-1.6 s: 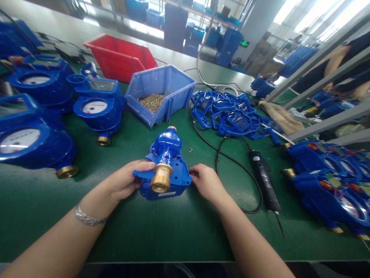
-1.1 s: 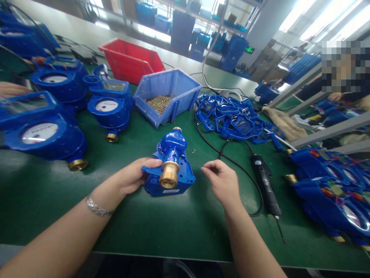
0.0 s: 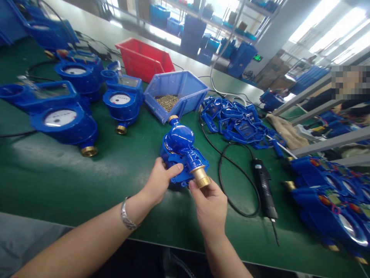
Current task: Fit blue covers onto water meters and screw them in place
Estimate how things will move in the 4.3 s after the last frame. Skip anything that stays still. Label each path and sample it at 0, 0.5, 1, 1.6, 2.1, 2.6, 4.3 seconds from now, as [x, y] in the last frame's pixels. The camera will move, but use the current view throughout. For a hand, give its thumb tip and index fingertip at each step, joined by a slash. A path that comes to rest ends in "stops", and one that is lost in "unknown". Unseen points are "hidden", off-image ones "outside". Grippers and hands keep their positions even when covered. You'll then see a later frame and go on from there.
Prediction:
blue water meter with brass pipe ends: [184, 154] [185, 156] [193, 174] [193, 176] [193, 176] [195, 176] hidden
black corded electric screwdriver: [264, 190] [264, 190] [265, 185] [347, 184] [294, 127] [261, 136] [291, 179]
left hand: [184, 163]/[174, 157] [185, 164]/[174, 156] [189, 174]/[187, 172] [189, 174]/[187, 175] [190, 173]/[188, 172] [191, 173]/[188, 170] unknown
right hand: [191, 180]/[191, 181] [189, 188]/[191, 186] [259, 181]/[270, 176] outside [260, 133]/[275, 119] [229, 141]/[242, 133] [251, 175]/[266, 163]

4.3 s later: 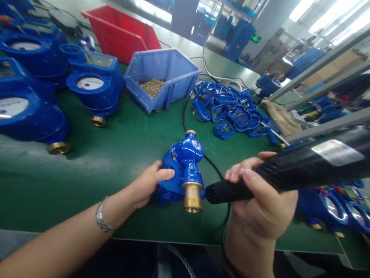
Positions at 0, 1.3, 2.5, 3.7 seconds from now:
blue water meter with brass pipe ends: hidden [164, 187] [171, 181] [167, 165]
black corded electric screwdriver: [289, 171] [322, 206] [281, 188] [242, 161]
right hand: [243, 168]/[261, 153] [252, 209]/[261, 157] unknown

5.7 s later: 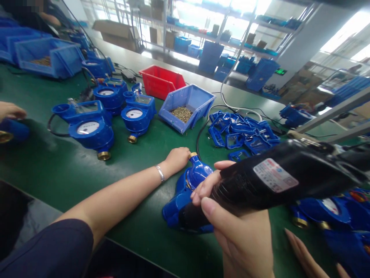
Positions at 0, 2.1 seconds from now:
blue water meter with brass pipe ends: [188, 192] [204, 191]
left hand: [190, 156]/[190, 158] [191, 199]/[191, 191]

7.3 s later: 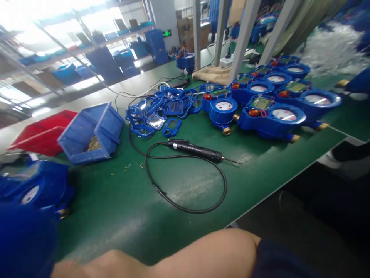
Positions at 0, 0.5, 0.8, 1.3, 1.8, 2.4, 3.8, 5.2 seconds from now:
blue water meter with brass pipe ends: hidden hidden [48, 197] [135, 195] [133, 193] [128, 193] [129, 200] [132, 200]

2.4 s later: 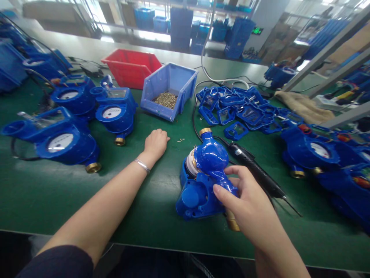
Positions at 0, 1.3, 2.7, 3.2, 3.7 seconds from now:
blue water meter with brass pipe ends: [205, 178] [196, 181] [197, 183] [196, 183] [199, 185]
black corded electric screwdriver: [257, 171] [257, 171] hidden hidden [213, 134]
left hand: [168, 139]/[167, 139] [183, 177]/[187, 182] [188, 190]/[190, 176] [185, 188]/[189, 172] [188, 188]/[185, 172]
right hand: [216, 182]/[220, 173] [207, 180]/[209, 174] unknown

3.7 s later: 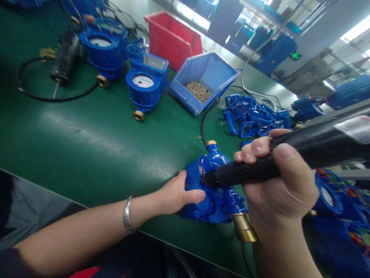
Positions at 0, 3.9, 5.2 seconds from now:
blue water meter with brass pipe ends: [212, 191] [210, 181] [214, 189]
black corded electric screwdriver: [289, 156] [282, 209] outside
left hand: [205, 192]/[196, 172] [203, 190]/[197, 176] [210, 192]/[198, 180]
right hand: [284, 143]/[277, 133] [319, 209]/[297, 176] [348, 161]/[330, 161]

